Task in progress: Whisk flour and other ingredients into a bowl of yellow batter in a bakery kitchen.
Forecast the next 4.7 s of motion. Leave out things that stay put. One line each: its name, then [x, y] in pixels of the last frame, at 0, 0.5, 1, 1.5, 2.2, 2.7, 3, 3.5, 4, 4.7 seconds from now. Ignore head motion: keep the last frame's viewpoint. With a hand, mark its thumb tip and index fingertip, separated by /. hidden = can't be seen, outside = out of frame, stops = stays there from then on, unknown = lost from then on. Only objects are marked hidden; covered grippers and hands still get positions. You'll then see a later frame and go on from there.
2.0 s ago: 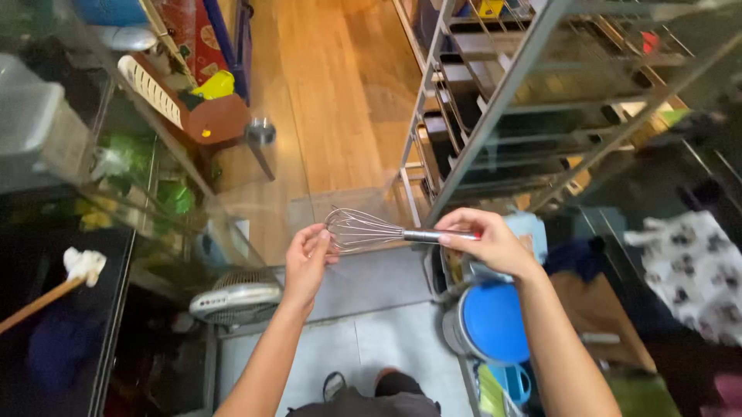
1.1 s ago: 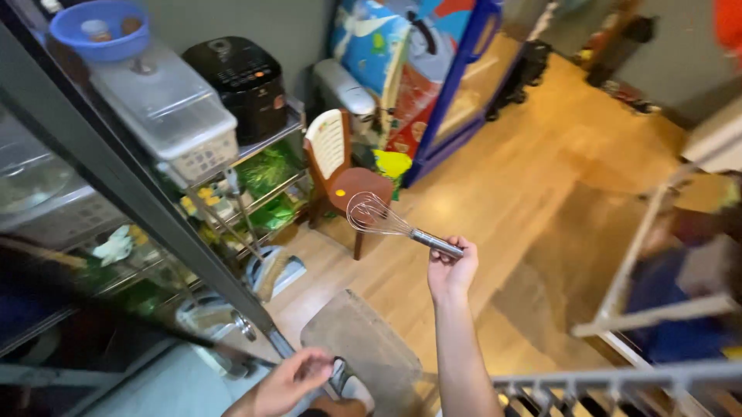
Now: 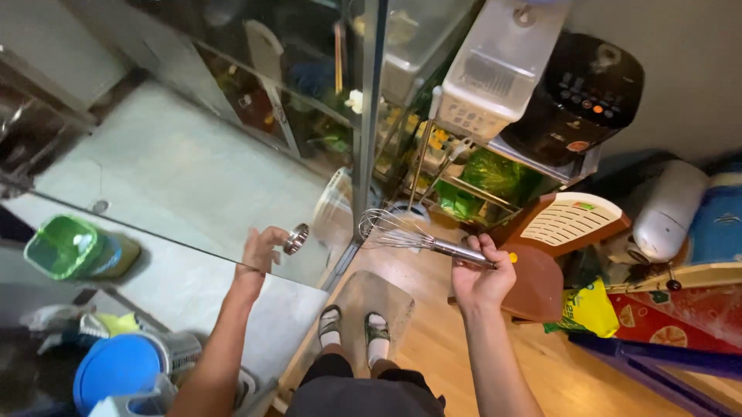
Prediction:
steel whisk with red tip: [431, 243] [365, 274] [239, 395] [250, 342] outside outside hidden hidden hidden hidden
glass door with round metal knob: [243, 174] [201, 263] outside outside outside hidden hidden hidden hidden hidden
left hand: [258, 229]/[285, 238] [180, 309]/[245, 295] outside outside outside outside unknown
right hand: [492, 250]/[484, 240] [413, 245]/[405, 238] [234, 404]/[199, 377] outside outside unknown

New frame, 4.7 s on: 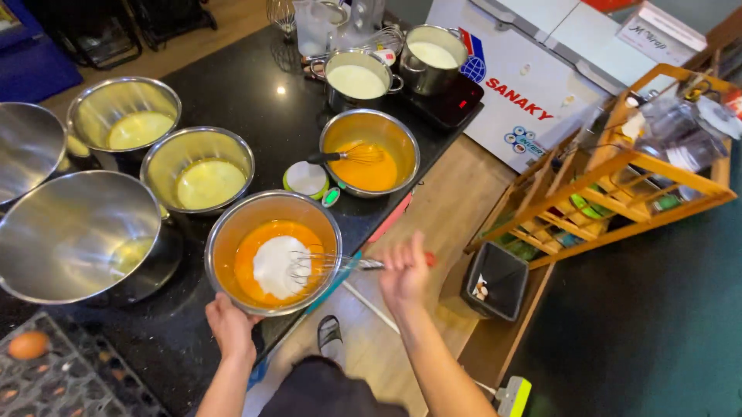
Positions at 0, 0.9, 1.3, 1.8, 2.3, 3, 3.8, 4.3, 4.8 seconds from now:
steel whisk with red tip: [357, 263] [299, 206] [299, 232] [286, 241] [270, 214] [290, 229] [286, 218] [265, 219] [292, 229]
left hand: [219, 293]/[231, 295] [233, 297]/[243, 288] [231, 298]/[242, 291] [225, 298]/[239, 291] [224, 295]/[235, 285] [217, 297]/[228, 288] [225, 292]/[236, 284] [231, 289]/[242, 280] [225, 293]/[237, 285]
right hand: [421, 235]/[409, 261] [291, 180]/[311, 193] [298, 201]/[320, 208] [288, 212]/[305, 223] [279, 185]/[296, 198] [278, 203]/[289, 203] [251, 202]/[269, 199] [258, 190]/[273, 197] [265, 200]/[295, 203]

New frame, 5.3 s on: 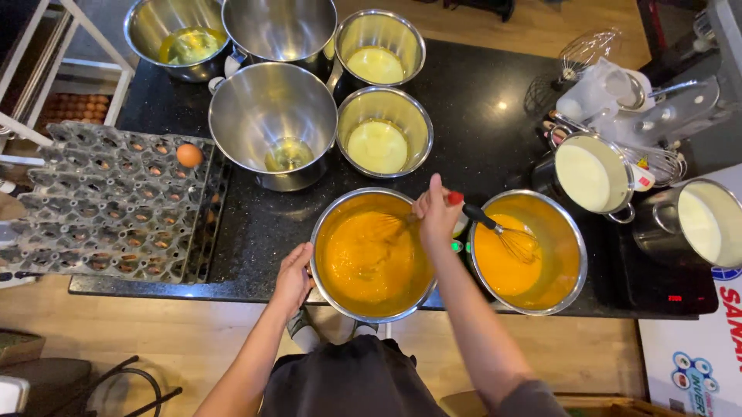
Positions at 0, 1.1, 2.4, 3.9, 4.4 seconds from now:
steel whisk with red tip: [406, 222] [412, 246] [416, 245] [390, 218] [383, 247]
left hand: [307, 244]/[321, 244] [309, 243]/[322, 245] [312, 233]/[314, 246] [309, 233]/[319, 239] [313, 226]/[315, 238]
right hand: [437, 177]/[435, 206] [426, 207]/[434, 230] [416, 196]/[423, 221] [403, 192]/[415, 218] [394, 200]/[402, 229]

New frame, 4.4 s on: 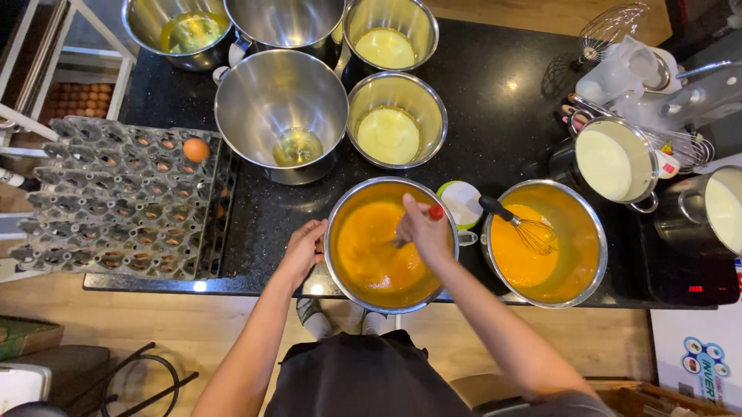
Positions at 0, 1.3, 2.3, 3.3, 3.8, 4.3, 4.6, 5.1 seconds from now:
steel whisk with red tip: [399, 242] [423, 241] [398, 256] [399, 242] [366, 254] [408, 256] [405, 250] [413, 229]
left hand: [325, 220]/[328, 232] [322, 239]/[335, 241] [319, 241]/[329, 243] [320, 243]/[331, 242] [314, 240]/[324, 243] [320, 244]/[331, 246] stops
right hand: [410, 194]/[419, 223] [406, 195]/[421, 217] [433, 221]/[433, 239] [436, 208]/[438, 236] [329, 272]/[337, 269] [422, 219]/[430, 239] [431, 209]/[436, 233] [442, 203]/[440, 223]

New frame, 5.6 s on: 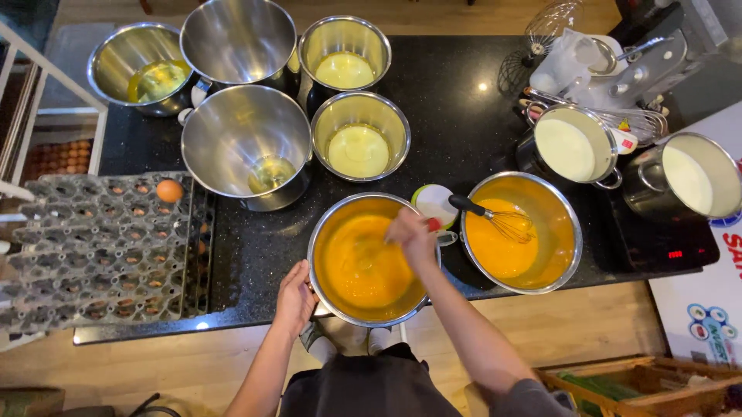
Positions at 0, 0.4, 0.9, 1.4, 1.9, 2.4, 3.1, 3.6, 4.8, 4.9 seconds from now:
steel whisk with red tip: [390, 239] [405, 244] [395, 227] [380, 232] [404, 241] [392, 239] [385, 233] stops
steel bowl of egg yolks and sugar: [373, 259] [375, 257] [385, 262] [370, 260] [369, 260] [368, 265] [312, 281] [355, 256] [381, 239] [380, 240]
green and white kitchen scale: [436, 207] [436, 207] [436, 207] [436, 207] [436, 207] [436, 207] [396, 223] hidden hidden hidden
left hand: [303, 261]/[316, 259] [304, 260]/[317, 261] [315, 261]/[330, 261] [298, 264]/[314, 263] [297, 265]/[310, 271] [319, 289]/[319, 280] [267, 331]/[264, 311] [307, 296]/[308, 281] [298, 271]/[325, 282] [298, 279]/[322, 294]
right hand: [415, 205]/[418, 226] [403, 212]/[411, 223] [384, 182]/[396, 201] [403, 193]/[409, 213] [415, 203]/[426, 225] [447, 209]/[441, 200] [389, 230]/[413, 195] [391, 293]/[407, 260] [394, 321]/[407, 285] [390, 320]/[404, 285]

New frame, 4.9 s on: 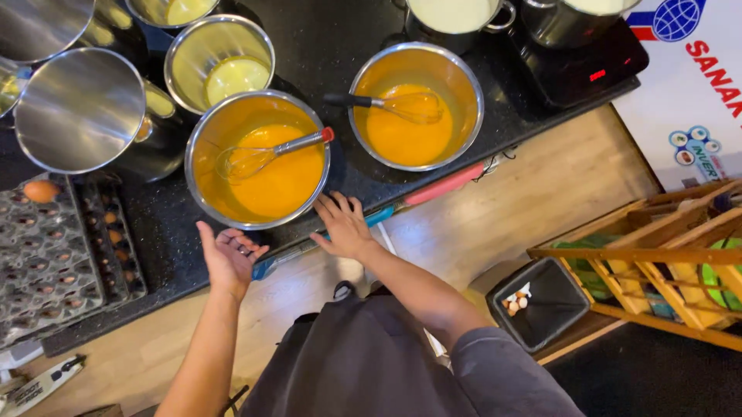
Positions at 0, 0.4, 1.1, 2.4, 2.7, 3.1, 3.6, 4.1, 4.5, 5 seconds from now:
red plastic box lid: [444, 184] [444, 184] [444, 184] [389, 195] [397, 183] [395, 199] [395, 199] [395, 199] [395, 199] hidden
clear plastic bag of flour: hidden hidden hidden [438, 172] [438, 172] [416, 185] [438, 180] [491, 237] [515, 247] [383, 182]
left hand: [197, 226]/[236, 234] [268, 267]/[288, 281] [433, 220]/[419, 201] [447, 237]/[441, 225] [445, 209]/[439, 201] [398, 186]/[390, 191] [422, 178]/[418, 180] [476, 218]/[476, 230] [571, 244]/[549, 261] [358, 151]/[359, 165]
right hand: [313, 237]/[314, 199] [336, 260]/[342, 240] [472, 180]/[484, 174] [395, 198]/[400, 207] [409, 188]/[414, 192] [467, 184]/[466, 183] [459, 223]/[457, 223] [518, 268]/[509, 267] [523, 236]/[497, 235] [421, 178]/[377, 169]

